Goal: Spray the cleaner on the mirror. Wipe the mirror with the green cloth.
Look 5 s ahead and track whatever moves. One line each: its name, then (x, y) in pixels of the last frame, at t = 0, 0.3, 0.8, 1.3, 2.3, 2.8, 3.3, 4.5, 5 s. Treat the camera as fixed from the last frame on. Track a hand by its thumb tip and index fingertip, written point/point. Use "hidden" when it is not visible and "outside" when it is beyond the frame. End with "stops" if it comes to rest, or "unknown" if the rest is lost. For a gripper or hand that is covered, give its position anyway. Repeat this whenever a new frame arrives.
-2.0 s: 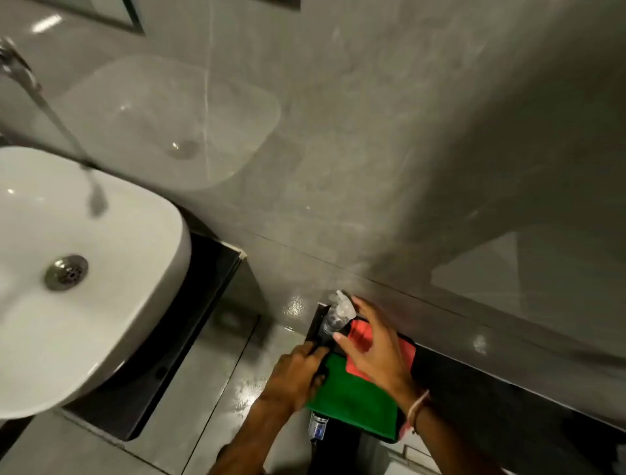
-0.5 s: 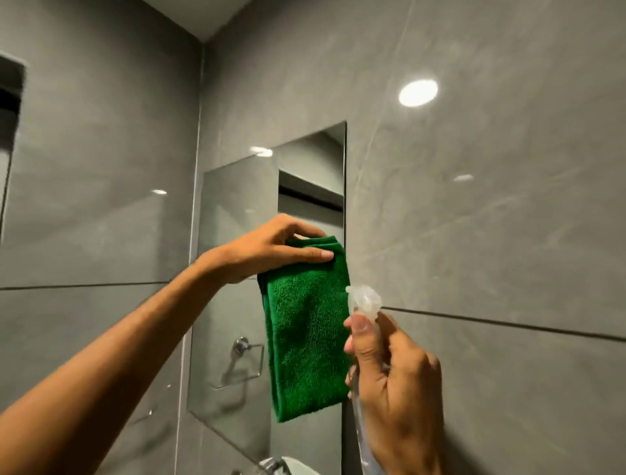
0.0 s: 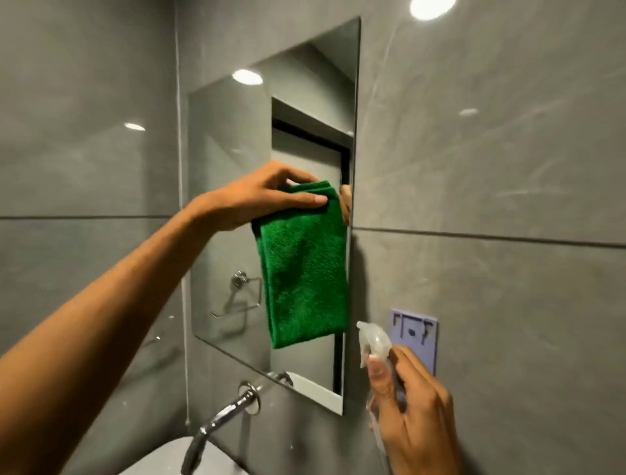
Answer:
clear spray bottle: (381, 402) outside outside outside stops
green cloth: (304, 264) (322, 363) (335, 442) (324, 425) (356, 110) (208, 188) (283, 272) (323, 233) (427, 293)
left hand: (320, 204)/(328, 208) (342, 295)/(347, 288) (345, 378)/(351, 362) (337, 372)/(348, 356) (358, 101)/(355, 55) (202, 172)/(183, 168) (268, 250)/(241, 244) (310, 206)/(274, 216) unknown
right hand: (386, 364)/(359, 348) outside outside outside (385, 132)/(404, 102) (358, 149)/(372, 92) (364, 139)/(376, 86) (398, 129)/(407, 80) unknown

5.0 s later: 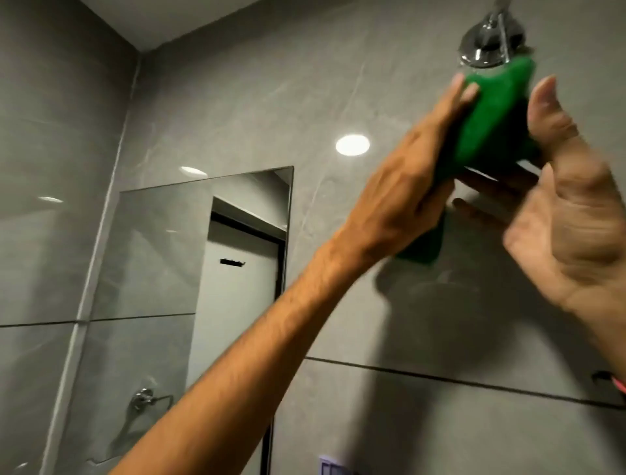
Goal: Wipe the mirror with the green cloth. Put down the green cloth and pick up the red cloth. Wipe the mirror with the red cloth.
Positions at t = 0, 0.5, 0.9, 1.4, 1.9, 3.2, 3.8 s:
green cloth: (347, 445) outside hidden hidden hidden hidden hidden
red cloth: hidden hidden hidden hidden hidden (289, 195) (111, 274)

